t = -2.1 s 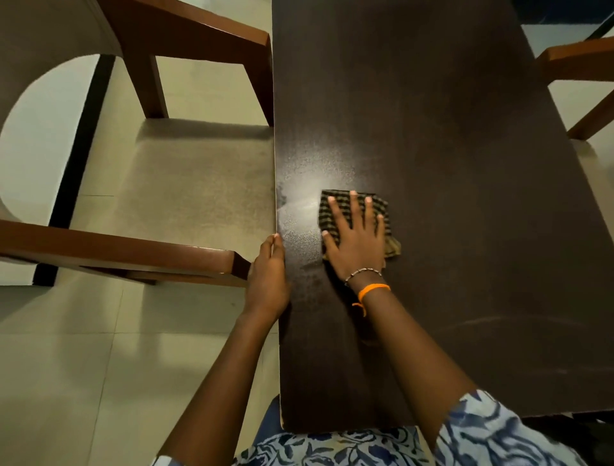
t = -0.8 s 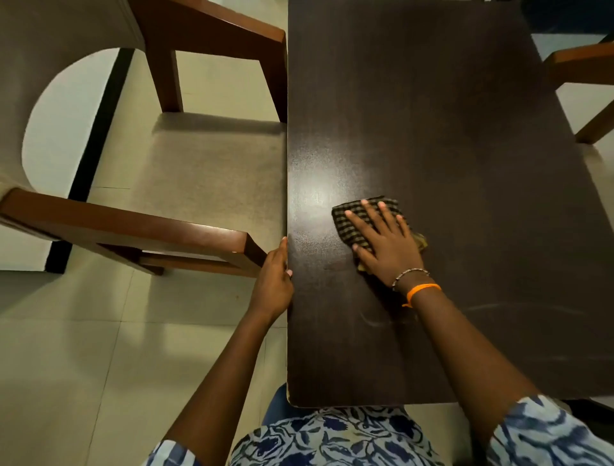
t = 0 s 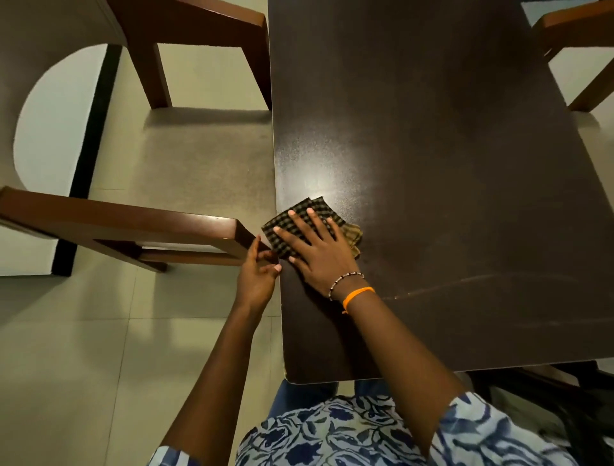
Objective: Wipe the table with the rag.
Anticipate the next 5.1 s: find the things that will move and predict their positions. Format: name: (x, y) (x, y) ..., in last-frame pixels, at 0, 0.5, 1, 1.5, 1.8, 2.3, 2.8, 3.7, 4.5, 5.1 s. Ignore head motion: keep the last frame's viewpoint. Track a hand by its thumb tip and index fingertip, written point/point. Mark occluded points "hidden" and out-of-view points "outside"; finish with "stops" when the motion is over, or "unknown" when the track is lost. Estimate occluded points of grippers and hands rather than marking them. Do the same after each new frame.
checkered brown and black rag: (309, 231) (439, 223) (436, 226) (524, 225) (427, 213) (595, 210) (499, 187) (606, 247) (448, 258) (609, 261)
left hand: (278, 264)/(260, 233) (282, 261)/(273, 226) (382, 261)/(368, 214) (415, 255)/(400, 212) (409, 254)/(399, 216) (497, 242)/(481, 197) (495, 243)/(470, 193) (528, 274)/(512, 218) (451, 336)/(428, 279) (466, 339)/(449, 285)
right hand: (292, 255)/(279, 226) (409, 226)/(417, 196) (413, 243)/(409, 211) (489, 223)/(507, 197) (402, 231)/(397, 202) (567, 212)/(577, 186) (482, 209)/(472, 181) (578, 263)/(576, 233) (424, 280)/(413, 250) (571, 265)/(578, 233)

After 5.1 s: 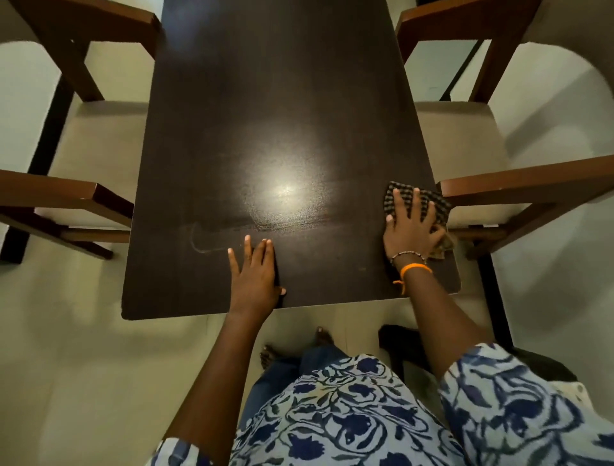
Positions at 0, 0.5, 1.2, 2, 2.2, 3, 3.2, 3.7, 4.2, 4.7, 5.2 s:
checkered brown and black rag: (417, 215) (323, 223) (257, 230) (268, 224) (196, 227) (156, 247) (222, 247) (180, 259) (219, 268) (168, 283) (219, 289)
left hand: (284, 282)/(266, 234) (277, 277)/(253, 233) (185, 277)/(155, 240) (122, 260)/(125, 228) (118, 266)/(126, 238) (130, 312)/(128, 272) (135, 326)/(129, 275) (133, 319)/(132, 291) (116, 322)/(126, 299) (109, 320)/(124, 308) (147, 312)/(128, 268)
right hand: (389, 220)/(396, 192) (309, 244)/(299, 214) (231, 242)/(234, 210) (245, 231)/(253, 202) (172, 238)/(176, 206) (144, 271)/(134, 243) (207, 264)/(204, 233) (156, 277)/(156, 243) (205, 287)/(198, 255) (144, 306)/(143, 269) (205, 320)/(204, 280)

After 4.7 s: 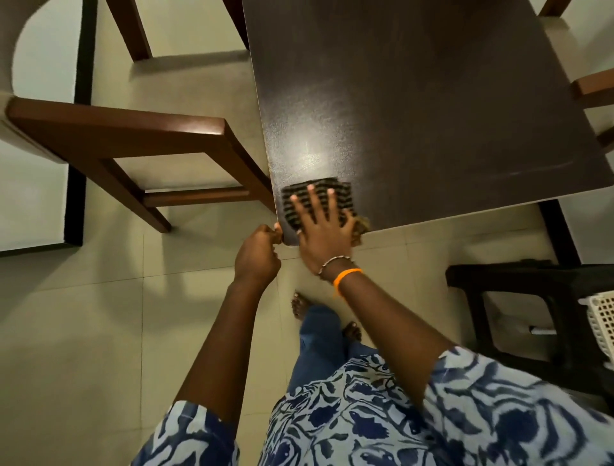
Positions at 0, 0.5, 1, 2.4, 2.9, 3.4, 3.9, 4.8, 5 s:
checkered brown and black rag: (321, 208) (380, 206) (446, 192) (405, 157) (569, 131) (430, 118) (544, 78) (511, 136) (462, 146)
left hand: (270, 250)/(277, 239) (314, 234)/(294, 191) (330, 230)/(318, 197) (405, 214)/(386, 148) (464, 211)/(438, 147) (461, 207)/(423, 148) (488, 203)/(463, 139) (490, 211)/(459, 155) (470, 216)/(440, 162)
right hand: (300, 233)/(295, 197) (373, 236)/(359, 202) (414, 205)/(430, 172) (386, 174)/(379, 148) (546, 138)/(553, 108) (414, 138)/(403, 109) (525, 89)/(525, 59) (486, 150)/(490, 117) (445, 167)/(435, 139)

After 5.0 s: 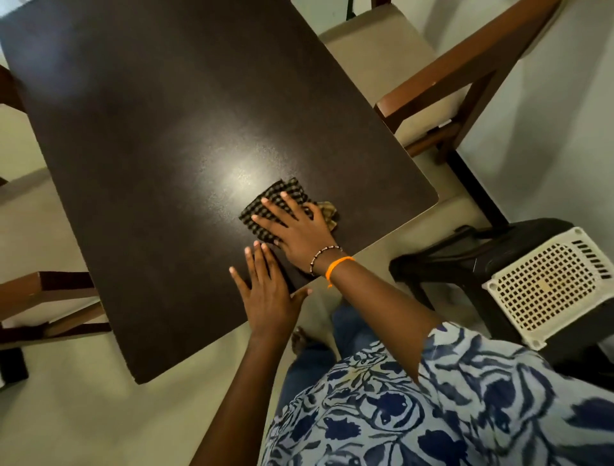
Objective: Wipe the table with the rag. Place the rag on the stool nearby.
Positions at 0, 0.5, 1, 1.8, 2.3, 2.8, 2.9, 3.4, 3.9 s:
checkered brown and black rag: (284, 211) (403, 182) (270, 271) (386, 213) (448, 222) (391, 274) (369, 285) (410, 284) (544, 292)
left hand: (311, 283)/(261, 242) (306, 285)/(257, 233) (263, 314)/(216, 270) (322, 291)/(309, 239) (347, 289)/(321, 241) (380, 270)/(388, 256) (374, 272)/(378, 264) (410, 281)/(411, 272) (537, 281)/(529, 268)
right hand: (275, 239)/(254, 215) (388, 199)/(383, 166) (259, 312)/(237, 276) (387, 248)/(365, 212) (451, 223)/(452, 200) (417, 261)/(384, 248) (393, 266)/(367, 250) (430, 291)/(412, 285) (555, 305)/(563, 295)

